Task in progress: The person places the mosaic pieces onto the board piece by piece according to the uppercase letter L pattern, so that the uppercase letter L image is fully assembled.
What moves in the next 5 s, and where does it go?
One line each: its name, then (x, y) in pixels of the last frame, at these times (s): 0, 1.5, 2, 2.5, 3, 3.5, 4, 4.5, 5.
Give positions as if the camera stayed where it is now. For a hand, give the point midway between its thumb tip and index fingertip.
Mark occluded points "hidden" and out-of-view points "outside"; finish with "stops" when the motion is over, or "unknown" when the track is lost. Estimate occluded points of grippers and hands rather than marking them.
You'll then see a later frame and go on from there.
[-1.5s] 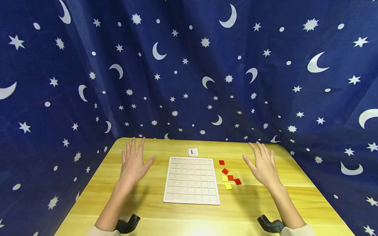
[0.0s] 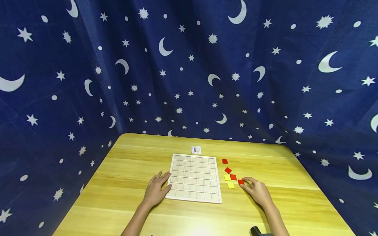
red square mosaic tile: (241, 182) (195, 158) (188, 160) (188, 162) stops
red square mosaic tile: (224, 161) (224, 161) (224, 161) (224, 161) (224, 161) (224, 161) (225, 161) (223, 156) (206, 163)
right hand: (246, 184) (199, 159) (193, 161) (192, 164) (194, 164) (222, 160) (230, 162) (229, 158) (211, 165)

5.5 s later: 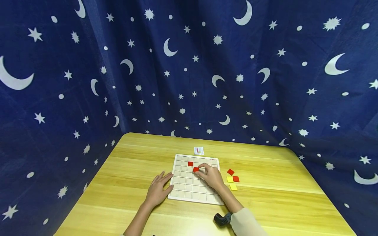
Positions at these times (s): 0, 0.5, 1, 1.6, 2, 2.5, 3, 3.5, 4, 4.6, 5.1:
red square mosaic tile: (230, 172) (230, 172) (230, 172) (230, 172) (230, 172) (231, 171) (234, 170) (234, 171) (234, 169) (212, 167) (194, 175)
right hand: (201, 172) (195, 171) (195, 169) (212, 173) (235, 172) (237, 173) (242, 172) (238, 172) (240, 171) (217, 170) (199, 177)

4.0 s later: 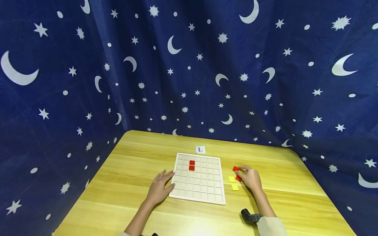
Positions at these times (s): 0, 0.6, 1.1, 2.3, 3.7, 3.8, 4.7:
red square mosaic tile: (236, 169) (214, 167) (196, 174) (191, 174) stops
red square mosaic tile: (239, 178) (239, 178) (239, 178) (239, 178) (242, 177) (242, 176) (201, 177)
right hand: (242, 171) (219, 169) (201, 176) (206, 176) (248, 180) (249, 178) (207, 180)

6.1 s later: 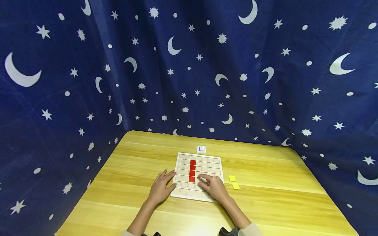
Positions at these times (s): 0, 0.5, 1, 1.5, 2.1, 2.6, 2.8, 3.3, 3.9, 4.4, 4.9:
yellow square mosaic tile: (232, 178) (232, 178) (232, 178) (234, 174) (215, 177) (201, 180) stops
right hand: (202, 182) (231, 178) (238, 179) (239, 177) (221, 180) (206, 183) (204, 182) (203, 183) (227, 185) (240, 185) (240, 188)

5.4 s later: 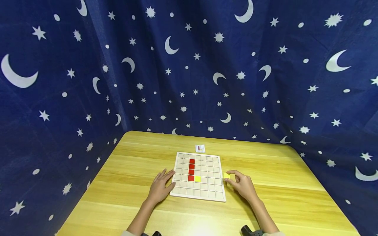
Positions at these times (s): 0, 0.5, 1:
yellow square mosaic tile: (227, 176) (210, 177) (204, 179)
right hand: (231, 179) (214, 181) (207, 181)

